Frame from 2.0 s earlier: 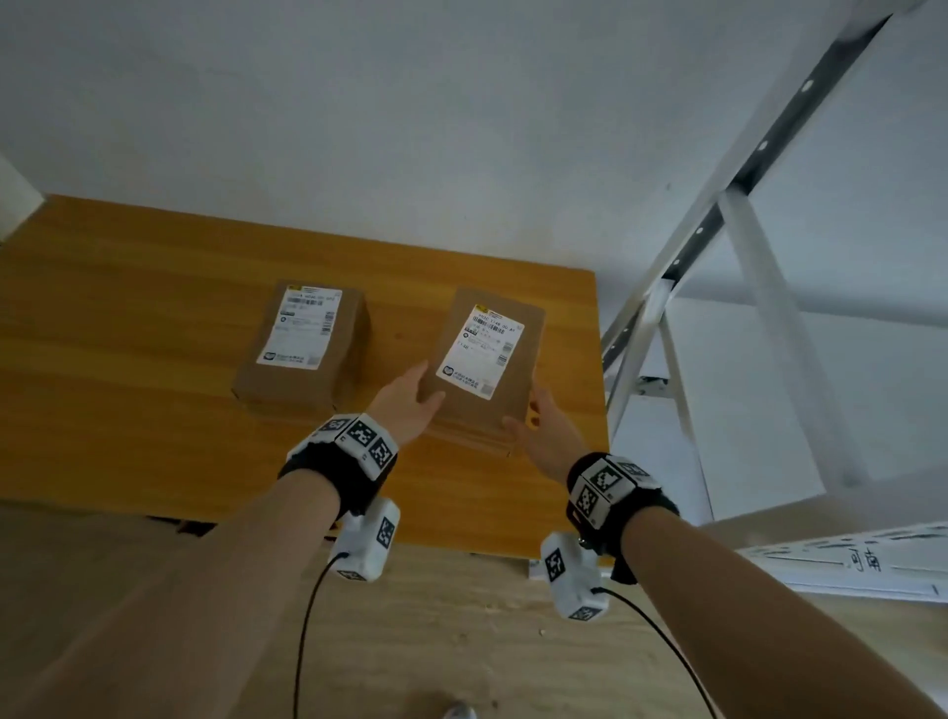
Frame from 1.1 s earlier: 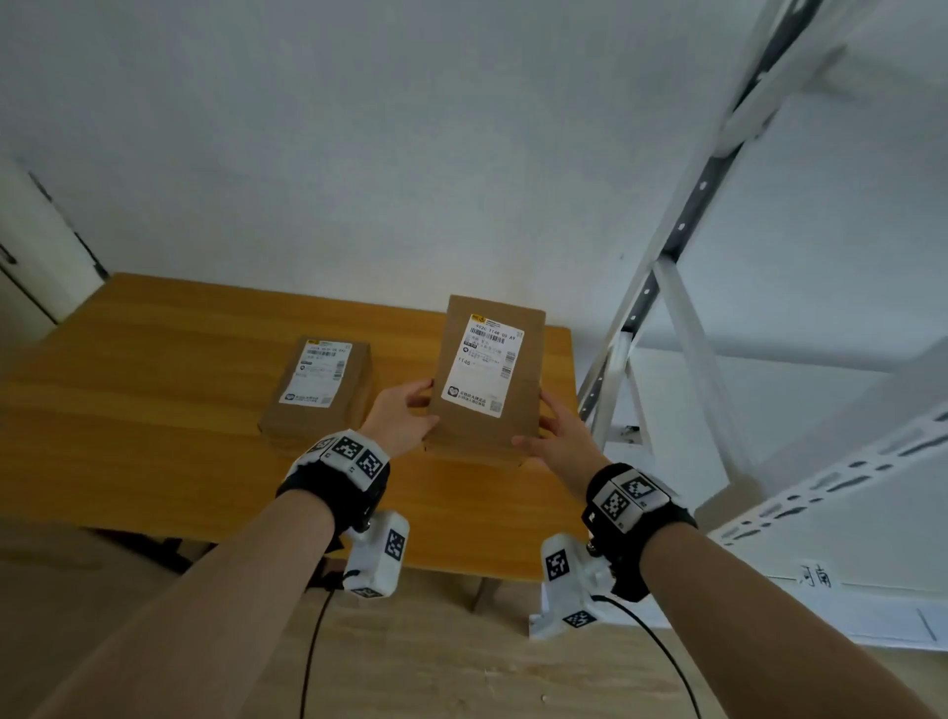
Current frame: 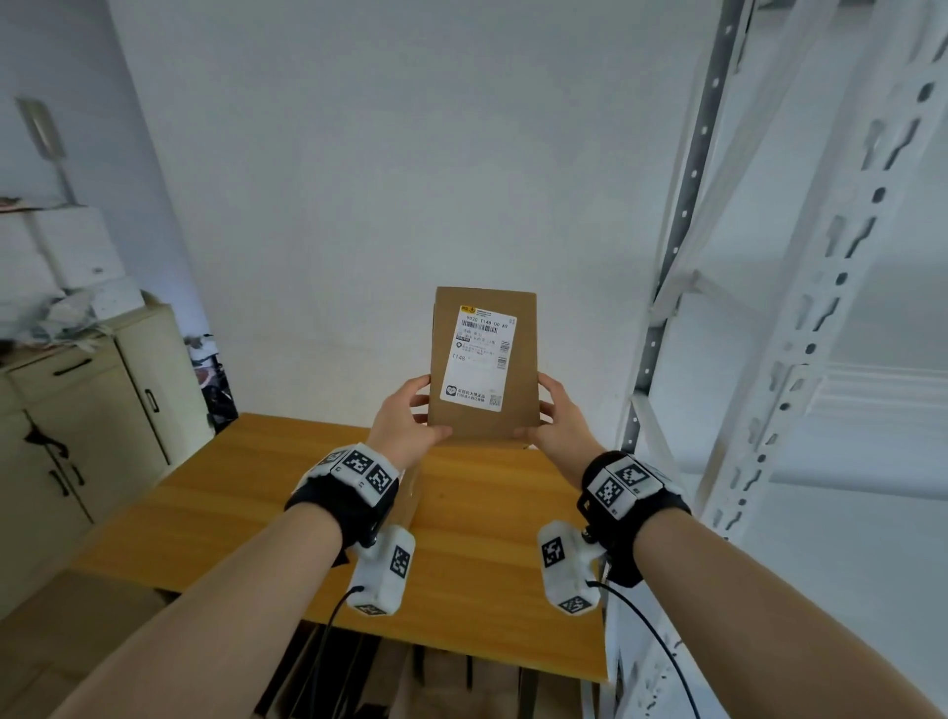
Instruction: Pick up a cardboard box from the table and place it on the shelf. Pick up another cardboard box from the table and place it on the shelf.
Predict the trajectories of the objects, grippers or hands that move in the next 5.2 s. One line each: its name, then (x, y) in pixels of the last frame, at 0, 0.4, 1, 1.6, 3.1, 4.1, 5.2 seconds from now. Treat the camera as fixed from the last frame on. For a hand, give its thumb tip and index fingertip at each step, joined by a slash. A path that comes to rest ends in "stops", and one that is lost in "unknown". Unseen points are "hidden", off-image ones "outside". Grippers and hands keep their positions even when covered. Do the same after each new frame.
larger cardboard box with white label: (483, 365) (488, 375) (541, 430) (749, 411) (775, 280) (807, 279) (877, 262)
left hand: (453, 431)/(434, 375) (489, 483)/(462, 408) outside/(646, 629) outside outside outside outside/(555, 692)
right hand: (514, 438)/(530, 375) (562, 484)/(572, 407) outside/(827, 590) outside outside outside outside/(690, 673)

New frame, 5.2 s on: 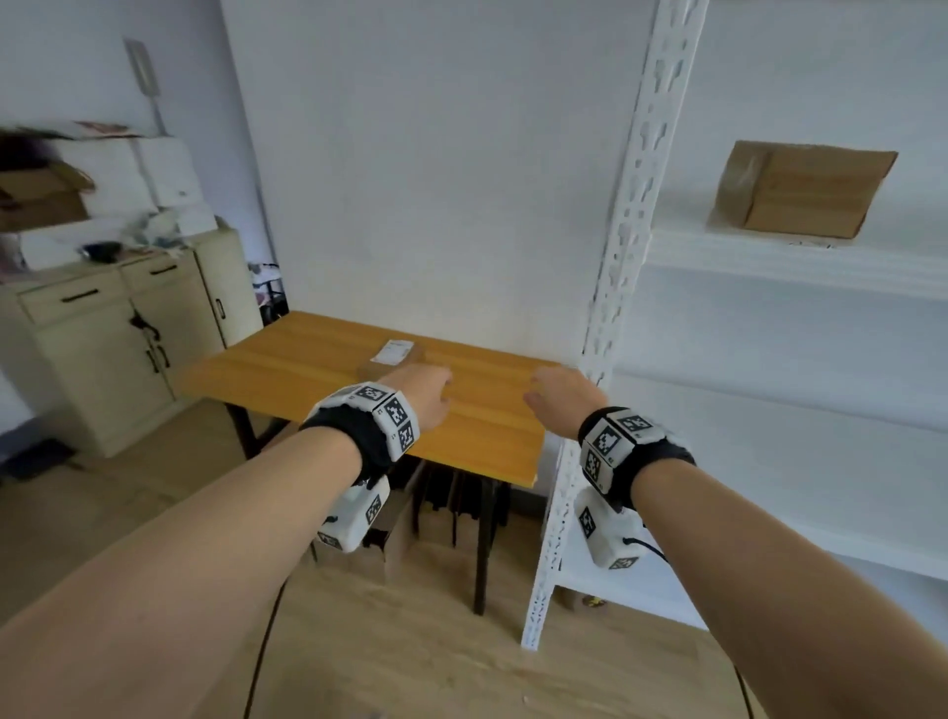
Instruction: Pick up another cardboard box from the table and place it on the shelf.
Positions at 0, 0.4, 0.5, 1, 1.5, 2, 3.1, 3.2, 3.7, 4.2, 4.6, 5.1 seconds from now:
smaller cardboard box with white label: (393, 360) (393, 360) (393, 360) (393, 360) (394, 360) (395, 333) (402, 228) (405, 230) (453, 280) (557, 374) (679, 441) (726, 431)
left hand: (452, 394)/(453, 376) (369, 367)/(375, 363) (362, 361)/(368, 356) (355, 346)/(356, 338) (369, 363)/(371, 361) (367, 340)/(368, 333) (372, 258)/(368, 229) (374, 260)/(371, 230) (417, 324)/(409, 282) (530, 441)/(506, 382) (646, 513)/(620, 445) (696, 474)/(682, 430)
right hand: (530, 390)/(534, 386) (427, 365)/(432, 364) (415, 360)/(421, 359) (395, 356)/(400, 359) (390, 367)/(406, 355) (393, 352)/(413, 338) (412, 266)/(427, 234) (416, 269)/(431, 235) (469, 336)/(487, 291) (595, 453)/(605, 391) (721, 529)/(732, 463) (766, 494)/(777, 443)

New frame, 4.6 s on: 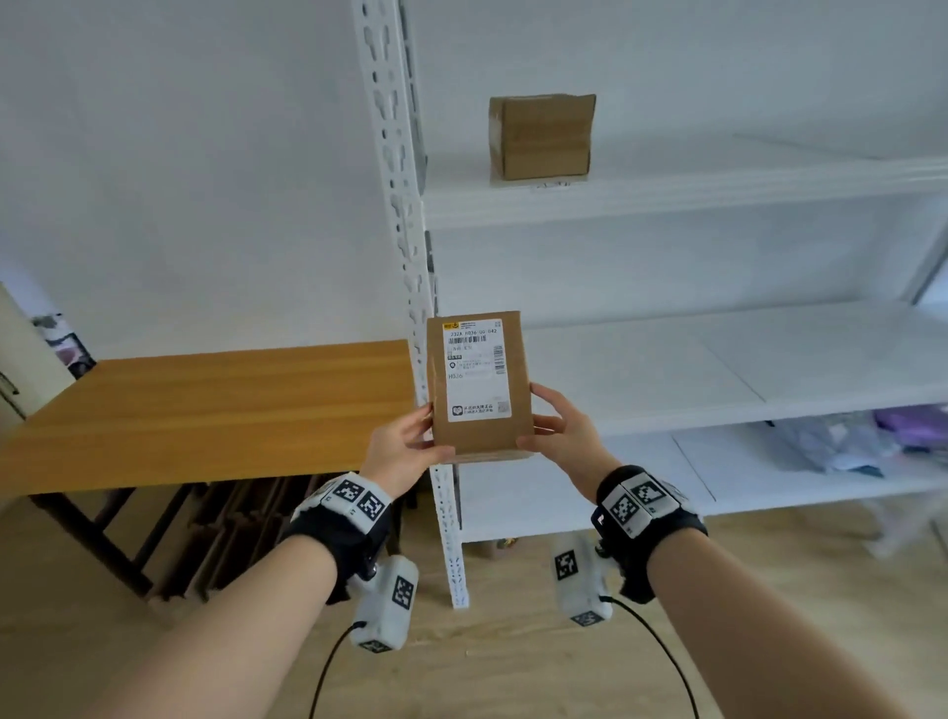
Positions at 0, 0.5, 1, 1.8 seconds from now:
smaller cardboard box with white label: (480, 385) (529, 362) (518, 351) (520, 360)
left hand: (455, 458)/(429, 406) (506, 409)/(492, 374) (500, 378)/(491, 362) (504, 378)/(494, 369)
right hand: (519, 450)/(521, 391) (561, 407)/(565, 362) (542, 377)/(543, 351) (542, 375)/(543, 359)

